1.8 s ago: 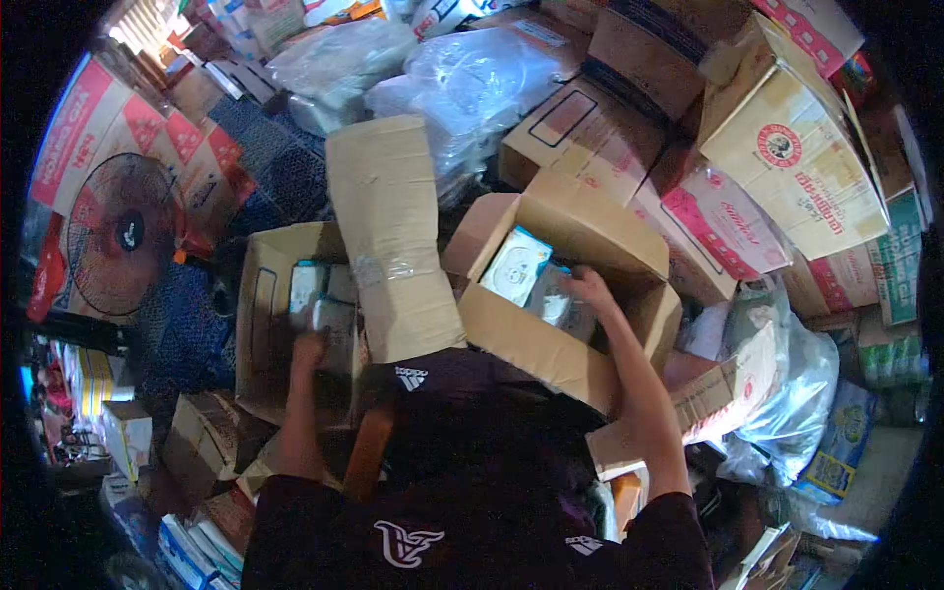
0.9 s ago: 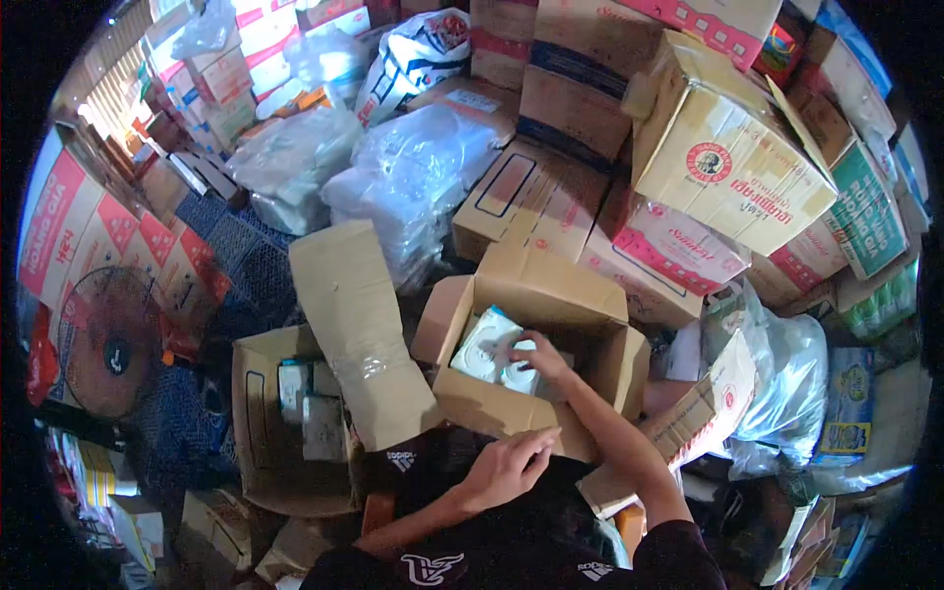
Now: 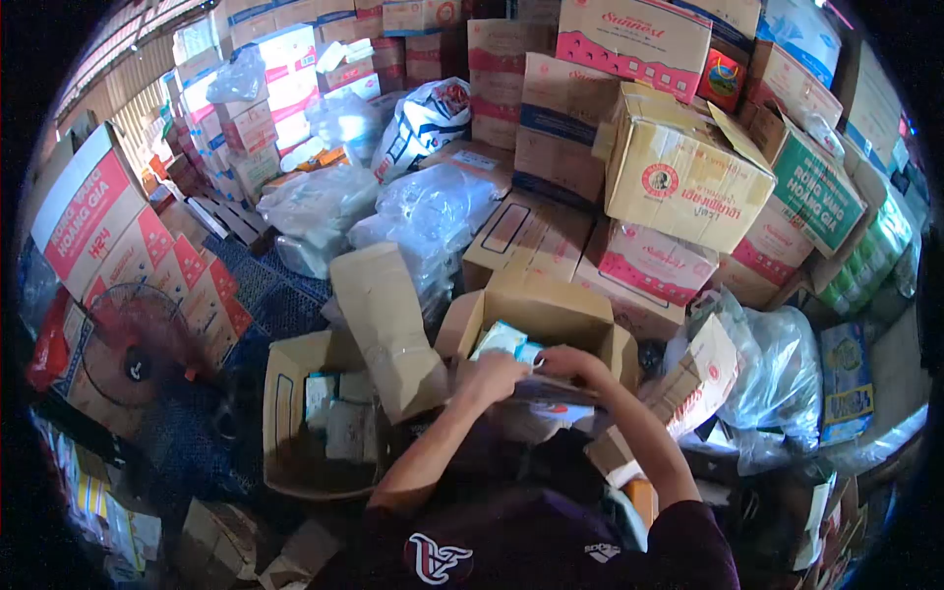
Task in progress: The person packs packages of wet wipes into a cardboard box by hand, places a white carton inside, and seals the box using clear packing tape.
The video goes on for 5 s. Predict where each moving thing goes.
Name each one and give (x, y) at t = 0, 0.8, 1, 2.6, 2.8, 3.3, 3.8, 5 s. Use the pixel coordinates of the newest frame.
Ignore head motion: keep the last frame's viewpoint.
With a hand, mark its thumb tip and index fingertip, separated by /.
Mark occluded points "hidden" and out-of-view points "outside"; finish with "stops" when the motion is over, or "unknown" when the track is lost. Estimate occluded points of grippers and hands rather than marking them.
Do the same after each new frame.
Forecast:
left hand: (510, 376)/(524, 374) (517, 414)/(522, 412) (515, 418)/(529, 405) (515, 421)/(524, 405) (515, 414)/(523, 399) unknown
right hand: (537, 372)/(535, 365) (551, 403)/(551, 401) (553, 394)/(556, 394) (557, 392)/(560, 389) (557, 432)/(555, 423) unknown

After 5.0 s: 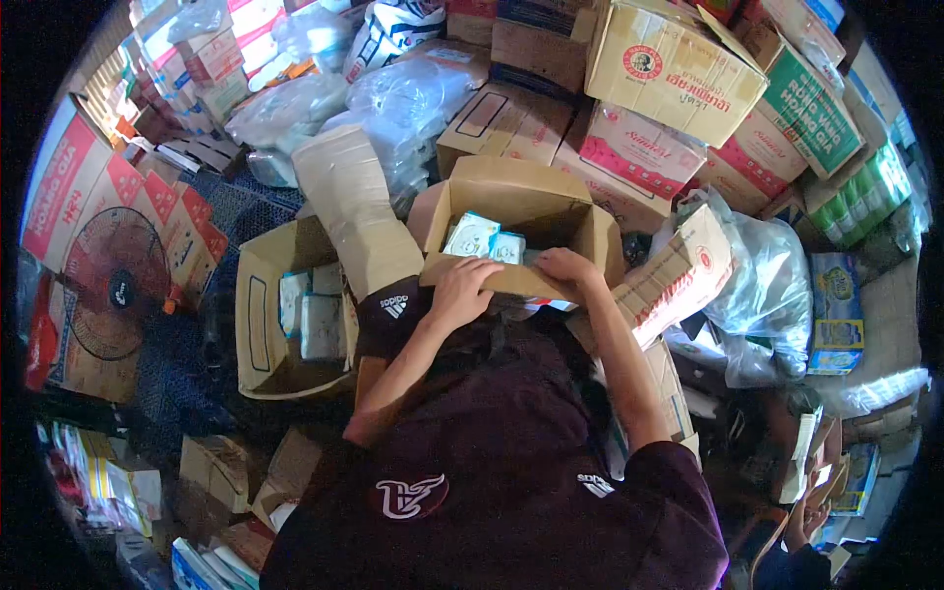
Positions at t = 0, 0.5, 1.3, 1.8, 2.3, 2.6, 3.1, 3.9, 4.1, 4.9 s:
white and teal wet wipes pack: (472, 236) (472, 236) (472, 236) (475, 239) (480, 243) (479, 243) (481, 243) (496, 216) (499, 209) (475, 217)
left hand: (490, 290)/(501, 267) (489, 291)/(500, 267) (489, 292)/(496, 267) (489, 306)/(502, 271) (490, 306)/(502, 272) (491, 305)/(502, 272) (488, 307)/(501, 272) (488, 309)/(503, 273) (494, 308)/(504, 272) (419, 230)/(452, 231)
right hand: (537, 269)/(540, 269) (536, 269)/(536, 268) (479, 237)/(483, 214) (479, 248)/(490, 219) (506, 237)/(519, 242) (503, 243)/(518, 247) (501, 244)/(518, 254) (521, 202)/(528, 221) (533, 200)/(538, 219) (526, 209)/(544, 229)

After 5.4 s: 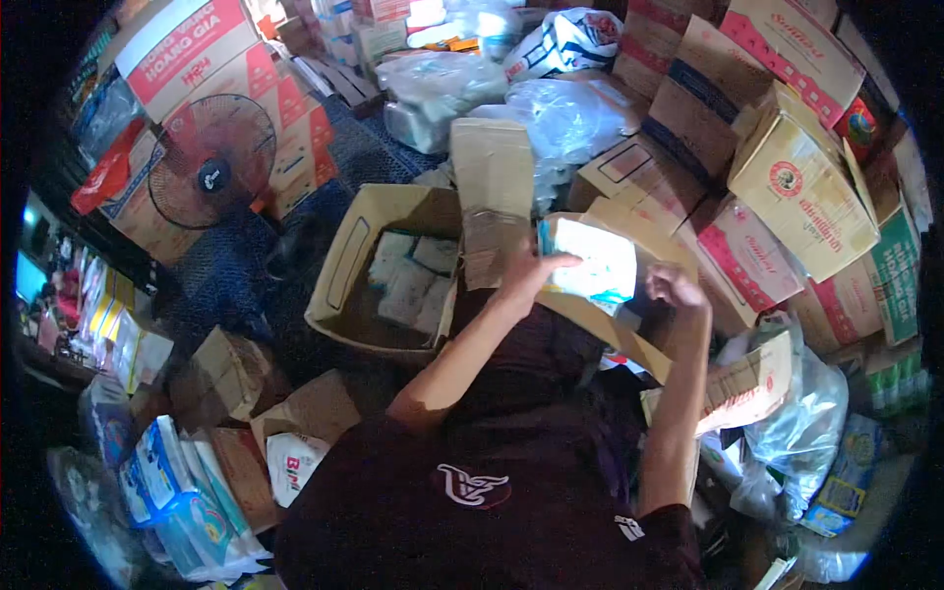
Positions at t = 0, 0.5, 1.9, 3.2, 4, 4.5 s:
white and teal wet wipes pack: (588, 260) (387, 251) (367, 306) stops
left hand: (569, 261)/(561, 237) (387, 227)/(369, 211) (413, 280)/(410, 281) (426, 171)/(422, 164) (591, 212)/(589, 202) outside
right hand: (653, 269)/(652, 282) (707, 302)/(699, 306) (661, 312)/(665, 316) (607, 297)/(612, 278) (627, 300)/(626, 280) (631, 313)/(629, 290)

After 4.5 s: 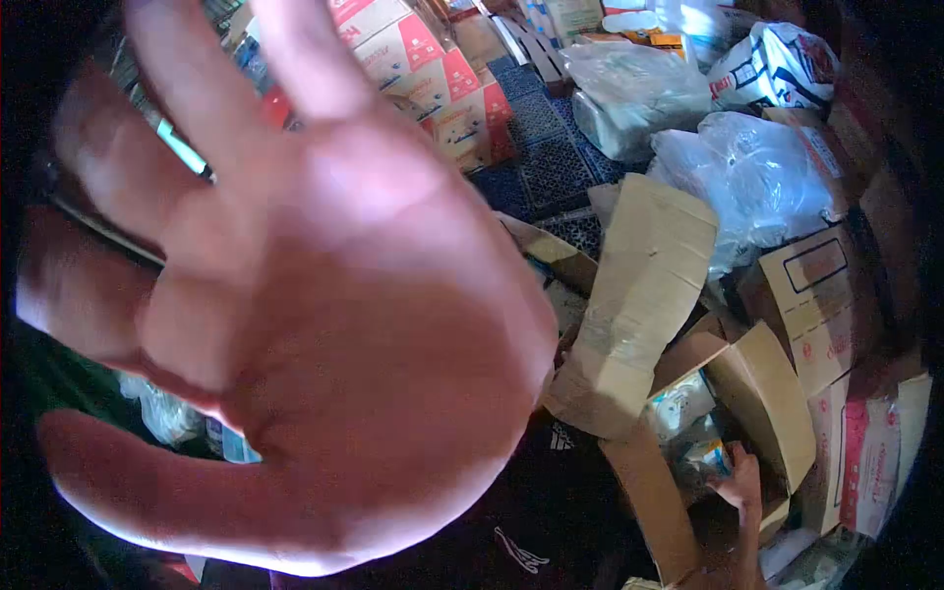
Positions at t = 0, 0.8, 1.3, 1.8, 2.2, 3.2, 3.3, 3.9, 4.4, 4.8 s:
white and teal wet wipes pack: (702, 460) (703, 464) (730, 477) (685, 429) (529, 297) stops
left hand: (184, 269)/(219, 202) (185, 336)/(192, 271) (738, 438)/(736, 401) (672, 461)/(683, 404) (530, 298)/(525, 280) (715, 493)/(720, 481) (718, 494)/(723, 482) (739, 489)/(749, 478) (743, 463)/(758, 448) (650, 515)/(667, 492)
right hand: (713, 477)/(729, 451) (708, 475)/(725, 454) (748, 493)/(766, 450) (779, 472)/(774, 433) (783, 455)/(780, 449) (793, 450)/(787, 448) (793, 451)/(787, 447) (793, 450)/(787, 448) (769, 442)/(773, 433) (680, 393)/(713, 381)

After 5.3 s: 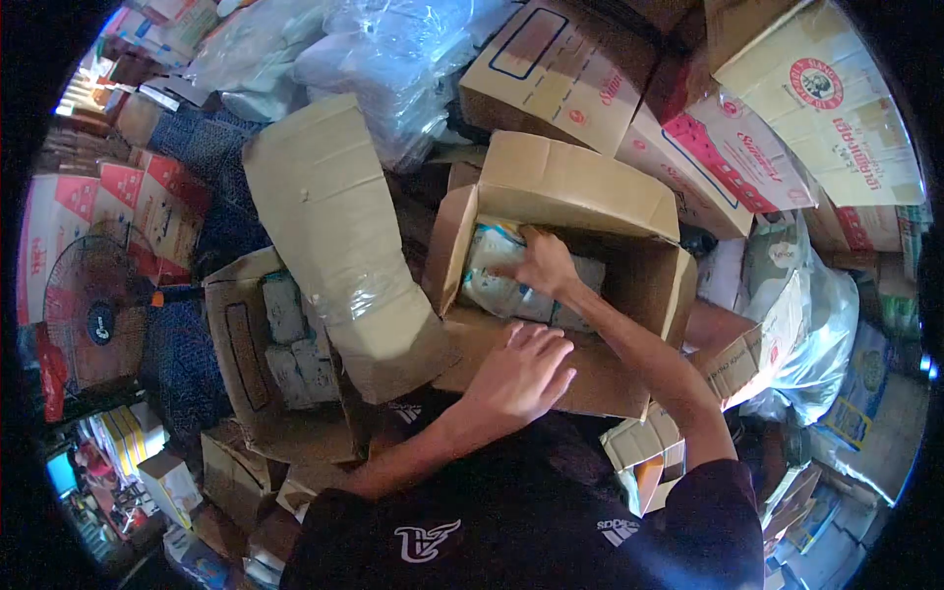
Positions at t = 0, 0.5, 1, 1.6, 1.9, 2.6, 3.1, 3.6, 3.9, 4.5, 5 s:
white and teal wet wipes pack: (494, 270) (548, 328) (312, 354) (292, 314) (287, 307) (262, 331) (262, 331) (262, 331) (262, 331) hidden hidden
white and teal wet wipes pack: (581, 292) (581, 292) (581, 292) (581, 292) (581, 292) (579, 297) (614, 358) (393, 386) (254, 348) (288, 287) (285, 289)
white and teal wet wipes pack: (535, 302) (535, 302) (535, 302) (535, 302) (535, 302) (535, 302) (535, 302) (535, 302) (535, 302) (535, 302) (536, 283)
left hand: (568, 373)/(565, 345) (528, 372)/(491, 282) (302, 358)/(291, 333) (289, 307)/(288, 310) (296, 314)/(288, 310) (329, 285)/(311, 274) (532, 399)/(509, 294) (403, 404)/(393, 370) (237, 351)/(251, 335) (308, 289)/(306, 291) (333, 318)/(340, 326)
right hand: (498, 273)/(521, 234) (604, 348)/(597, 266) (562, 295)/(556, 251) (605, 274)/(607, 257) (566, 277)/(568, 254) (565, 295)/(570, 268) (631, 371)/(642, 310) (594, 341)/(582, 285) (601, 305)/(597, 272) (568, 275)/(568, 250) (533, 271)/(539, 244)

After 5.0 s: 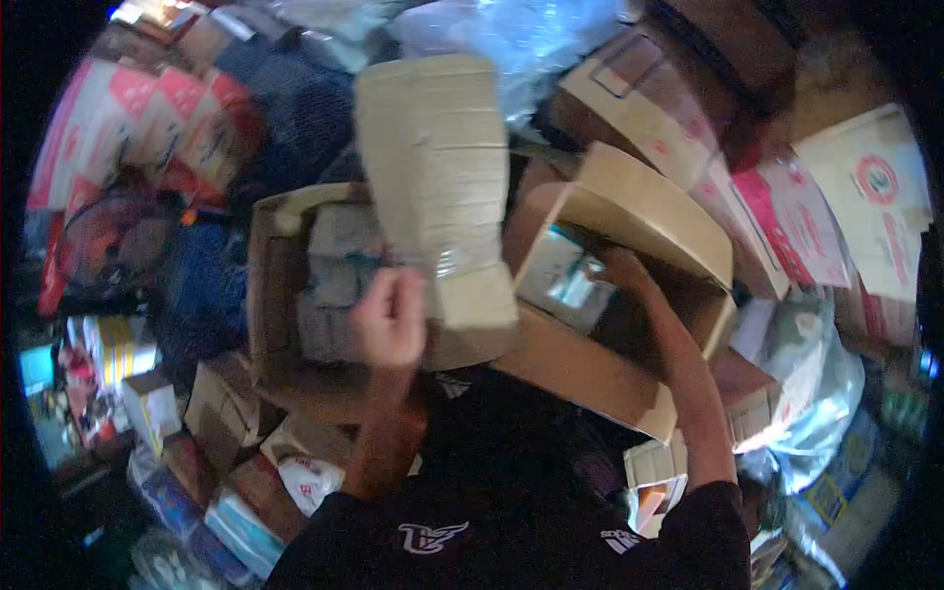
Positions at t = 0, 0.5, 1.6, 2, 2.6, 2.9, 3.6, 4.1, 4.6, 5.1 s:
white and teal wet wipes pack: (586, 294) (591, 295) (320, 273) (295, 246) (295, 241) (294, 247) stops
white and teal wet wipes pack: (547, 267) (547, 267) (547, 267) (547, 267) (547, 267) (546, 270) (569, 279) (665, 301) (308, 290) (353, 286)
left hand: (411, 273)/(414, 284) (511, 309)/(505, 310) (328, 309)/(302, 294) (284, 254)/(294, 251) (295, 270)/(296, 263) (302, 274)/(301, 269) (368, 277)/(310, 274) (534, 394)/(507, 314) (293, 304)/(298, 290) (339, 287)/(362, 296)
right hand: (586, 281)/(596, 258) (589, 299)/(603, 269) (653, 324)/(658, 271) (647, 315)/(644, 287) (595, 266)/(596, 253) (544, 270)/(561, 220) (570, 291)/(592, 257) (700, 358)/(685, 293) (568, 373)/(559, 324) (612, 320)/(606, 294)

